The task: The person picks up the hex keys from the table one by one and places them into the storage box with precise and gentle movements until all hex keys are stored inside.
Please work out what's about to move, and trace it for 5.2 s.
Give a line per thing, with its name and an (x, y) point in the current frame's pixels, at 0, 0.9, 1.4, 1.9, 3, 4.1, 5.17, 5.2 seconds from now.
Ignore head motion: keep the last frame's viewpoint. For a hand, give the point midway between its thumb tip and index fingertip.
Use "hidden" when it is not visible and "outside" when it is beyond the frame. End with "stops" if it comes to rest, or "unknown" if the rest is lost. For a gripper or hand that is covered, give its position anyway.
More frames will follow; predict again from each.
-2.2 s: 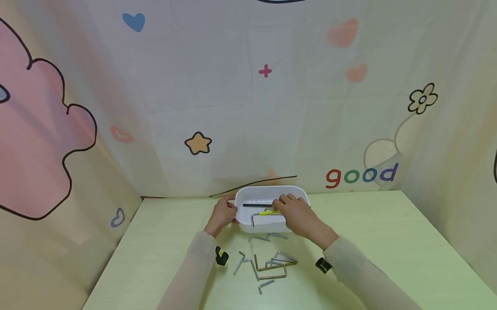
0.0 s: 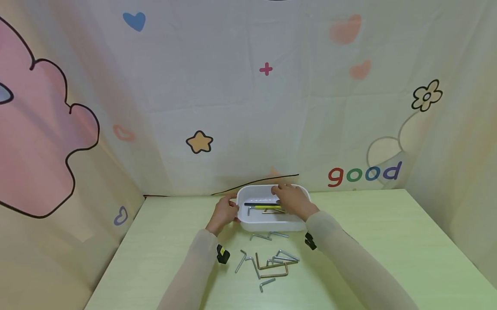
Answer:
medium brass hex key: (276, 276) (276, 276) (276, 276) (276, 276) (276, 276) (272, 270) (277, 265) (277, 265)
right hand: (276, 196) (274, 207) (273, 220) (272, 235) (277, 260) (280, 259) (279, 250) (279, 249)

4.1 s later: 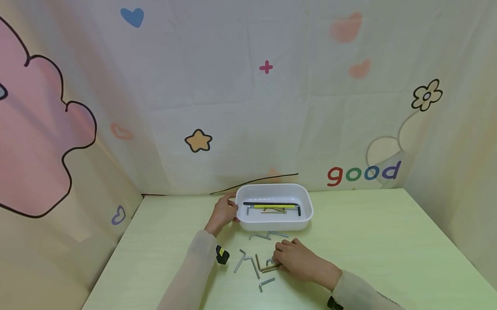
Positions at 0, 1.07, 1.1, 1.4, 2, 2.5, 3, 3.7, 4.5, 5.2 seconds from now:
long brass hex key: (271, 267) (271, 260) (271, 260) (271, 254) (272, 238) (272, 222) (273, 208) (274, 203) (275, 203) (274, 220)
right hand: (280, 258) (278, 249) (278, 249) (279, 245) (280, 231) (281, 217) (281, 205) stops

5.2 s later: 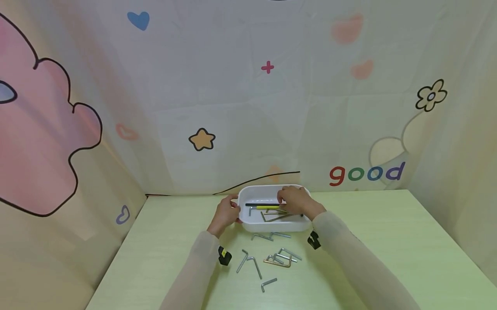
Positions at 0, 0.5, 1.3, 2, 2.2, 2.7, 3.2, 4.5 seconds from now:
short silver hex key: (269, 282) (269, 282) (269, 282) (269, 282) (269, 282) (269, 282) (268, 282) (272, 248)
right hand: (282, 203) (280, 206) (276, 224) (273, 250) (274, 257) (272, 269) (274, 270) (277, 241)

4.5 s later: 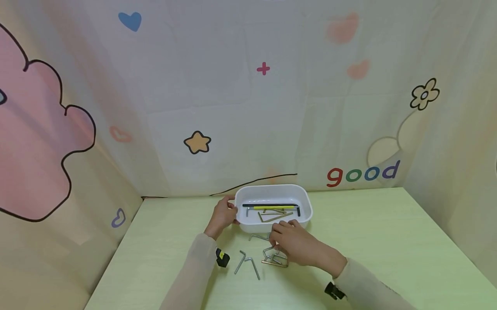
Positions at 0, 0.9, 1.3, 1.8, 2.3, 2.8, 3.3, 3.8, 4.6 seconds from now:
short silver hex key: (269, 249) (273, 217) (274, 206) (274, 203) (274, 202) (272, 210) stops
right hand: (275, 242) (279, 211) (280, 203) (280, 200) (282, 198) (279, 200) (277, 204) (273, 215) (278, 235)

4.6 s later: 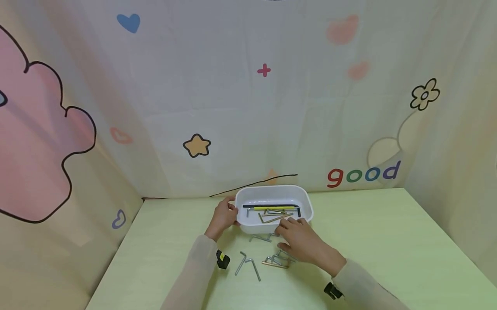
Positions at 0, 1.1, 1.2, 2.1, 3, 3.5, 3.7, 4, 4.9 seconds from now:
silver hex key: (287, 253) (287, 253) (287, 253) (287, 249) (285, 231) (283, 217) (282, 212) (280, 206) (277, 202)
right hand: (278, 236) (293, 248) (294, 248) (293, 241) (292, 226) (291, 214) (290, 210) (288, 204) (286, 202)

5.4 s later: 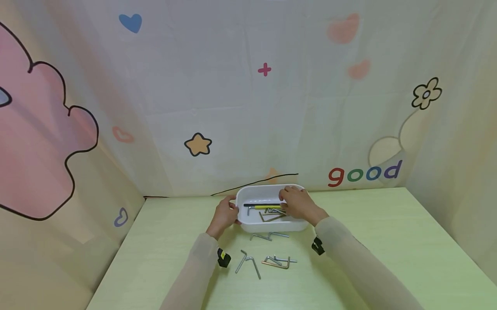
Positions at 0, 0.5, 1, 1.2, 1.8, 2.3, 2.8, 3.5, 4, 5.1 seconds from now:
left hand: (242, 199) (242, 199) (241, 200) (242, 200) (241, 200) (241, 199) (242, 199) (238, 198) (237, 203) (247, 243)
right hand: (282, 201) (285, 199) (294, 198) (297, 197) (307, 194) (307, 196) stops

